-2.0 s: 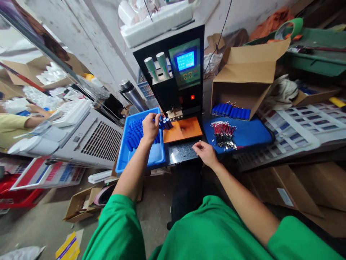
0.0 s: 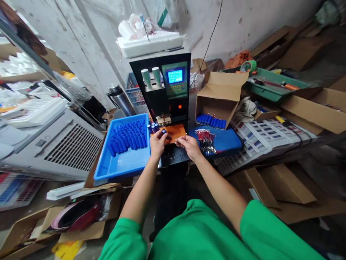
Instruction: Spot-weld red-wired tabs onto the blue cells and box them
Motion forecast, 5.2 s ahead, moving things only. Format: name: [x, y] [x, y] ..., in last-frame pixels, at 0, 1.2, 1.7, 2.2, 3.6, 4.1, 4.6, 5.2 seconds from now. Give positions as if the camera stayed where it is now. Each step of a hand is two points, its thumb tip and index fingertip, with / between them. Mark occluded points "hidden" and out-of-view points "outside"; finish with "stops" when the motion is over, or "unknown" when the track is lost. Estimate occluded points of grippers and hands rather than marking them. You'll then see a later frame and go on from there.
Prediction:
blue cylindrical cell: [164, 133] [165, 129] [165, 129] [165, 130] [168, 130] stops
red-wired tab lead: [177, 140] [170, 126] [170, 126] [169, 128] [173, 130] [173, 131] [170, 136] [177, 132]
left hand: [168, 132]/[166, 130] [169, 130]/[168, 125] [168, 130]/[167, 126] [168, 131]/[168, 127] [166, 140]/[166, 139] [168, 141]/[169, 143] [166, 137]/[167, 138] [169, 133]/[168, 129]
right hand: [177, 138]/[178, 140] [167, 124]/[168, 128] [168, 125]/[168, 128] [168, 128]/[169, 130] [170, 130]/[173, 134] [169, 130]/[173, 133] [168, 135]/[171, 136] [173, 126]/[176, 131]

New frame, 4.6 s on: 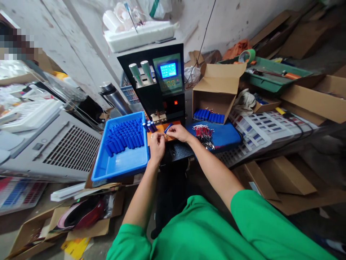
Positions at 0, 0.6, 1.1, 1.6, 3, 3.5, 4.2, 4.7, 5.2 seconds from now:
blue cylindrical cell: [168, 129] [165, 128] [161, 131] [161, 130] stops
red-wired tab lead: [167, 134] [173, 129] [174, 128] [174, 128] [167, 124] [166, 124] [166, 125] [166, 124] [168, 126]
left hand: [163, 135]/[164, 136] [165, 131]/[164, 127] [164, 129]/[163, 126] [164, 129]/[164, 126] [164, 129]/[163, 124] [164, 129]/[163, 124] [164, 130]/[163, 124] [164, 129]/[164, 124] [165, 129]/[166, 128]
right hand: [164, 133]/[168, 134] [169, 123]/[172, 128] [170, 121]/[173, 126] [170, 121]/[173, 126] [162, 122]/[165, 126] [160, 122]/[164, 126] [160, 122]/[165, 126] [160, 122]/[165, 126] [166, 127]/[168, 129]

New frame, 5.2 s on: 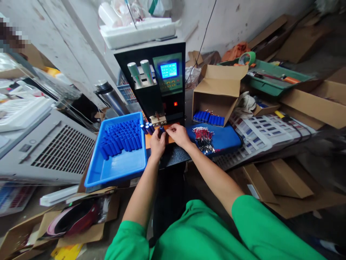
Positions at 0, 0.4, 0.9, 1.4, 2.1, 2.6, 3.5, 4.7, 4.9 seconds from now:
blue cylindrical cell: [162, 131] [167, 133] [209, 112] [212, 112] [224, 121] stops
red-wired tab lead: hidden hidden hidden hidden hidden hidden [203, 126] [172, 145] [177, 144]
left hand: [164, 131]/[165, 131] [167, 134]/[167, 129] [168, 132]/[167, 129] [169, 132]/[168, 129] [169, 133]/[168, 129] [169, 133]/[169, 130] [170, 134]/[169, 130] [173, 147]/[172, 148] [149, 136]/[146, 133]
right hand: [166, 129]/[168, 131] [166, 132]/[165, 129] [201, 111]/[201, 108] [208, 117]/[208, 114] [209, 120]/[209, 125] [203, 126]/[207, 130] [202, 124]/[206, 128] [172, 144]/[173, 145] [174, 144]/[176, 146]

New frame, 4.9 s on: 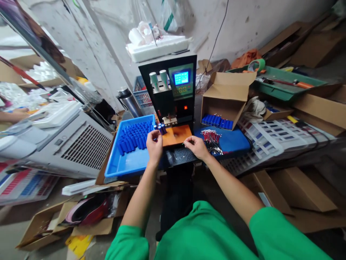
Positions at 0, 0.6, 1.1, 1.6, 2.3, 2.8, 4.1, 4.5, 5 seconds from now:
blue cylindrical cell: hidden [160, 135] [172, 130] [172, 130] [171, 130] [171, 130] [172, 130] stops
red-wired tab lead: [187, 142] [191, 140] [177, 128] [176, 126] [175, 127] [175, 127] [178, 130] [178, 131] [176, 135]
left hand: [161, 135]/[159, 131] [164, 136]/[163, 133] [175, 132]/[175, 128] [175, 131]/[174, 126] [174, 131]/[173, 126] [174, 131]/[173, 127] [176, 131]/[174, 128] [170, 139]/[170, 138] [174, 138]/[174, 140]
right hand: [183, 142]/[185, 144] [187, 138]/[189, 141] [176, 125]/[177, 128] [173, 125]/[174, 128] [173, 125]/[174, 128] [173, 125]/[174, 128] [176, 130]/[179, 134] [176, 130]/[180, 134] [176, 136]/[177, 135]

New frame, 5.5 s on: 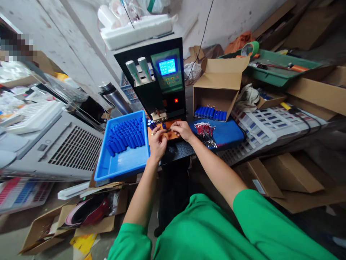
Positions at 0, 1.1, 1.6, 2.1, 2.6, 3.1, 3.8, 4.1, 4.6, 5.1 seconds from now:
blue cylindrical cell: [164, 126] [162, 127] [161, 127] [160, 128] [159, 127] [158, 125] [164, 130] [167, 130] [222, 105] [222, 106]
red-wired tab lead: [170, 130] [170, 125] [166, 125] [166, 124] [166, 124] [166, 124] hidden hidden hidden hidden
left hand: [165, 136]/[166, 132] [166, 129]/[166, 127] [165, 130]/[165, 126] [165, 130]/[164, 126] [165, 130]/[164, 126] [165, 130]/[165, 126] [166, 132]/[166, 128] [165, 133]/[165, 126] [168, 128]/[166, 127] [168, 128]/[167, 127]
right hand: [170, 127]/[172, 129] [167, 121]/[171, 126] [163, 122]/[166, 125] [163, 122]/[165, 124] [163, 122]/[165, 124] [161, 121]/[165, 125] [170, 129]/[170, 124] [164, 131]/[165, 128] [213, 108]/[214, 103] [211, 112]/[213, 108]

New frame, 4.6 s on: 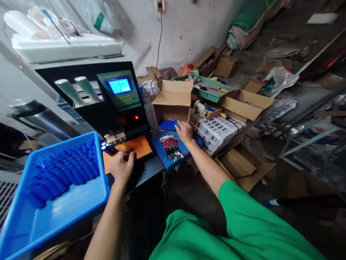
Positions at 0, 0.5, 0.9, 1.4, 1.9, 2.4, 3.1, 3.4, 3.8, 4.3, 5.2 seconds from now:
blue cylindrical cell: [177, 126] [179, 125] [182, 132] stops
blue cylindrical cell: hidden hidden hidden hidden hidden hidden hidden [104, 160] [107, 158] [123, 154] [125, 153]
red-wired tab lead: hidden hidden hidden [172, 133] [169, 127] [144, 149] [136, 163] [143, 158] [145, 159] [133, 148] [129, 147]
left hand: [132, 152]/[131, 151] [133, 152]/[131, 151] [132, 153]/[132, 151] [132, 153]/[132, 151] [133, 154]/[133, 152] [145, 158]/[146, 158] [136, 165]/[139, 167] [112, 159]/[107, 159] [114, 158]/[112, 160] [128, 155]/[129, 154] [128, 154]/[128, 152]
right hand: [176, 125]/[176, 120] [176, 128]/[176, 124] [176, 129]/[174, 129] [171, 130]/[172, 132] [166, 120]/[169, 124] [140, 141]/[146, 145] [133, 163]/[137, 163] [139, 159]/[142, 160] [141, 159]/[144, 160] [132, 146]/[135, 148] [127, 146]/[128, 149]

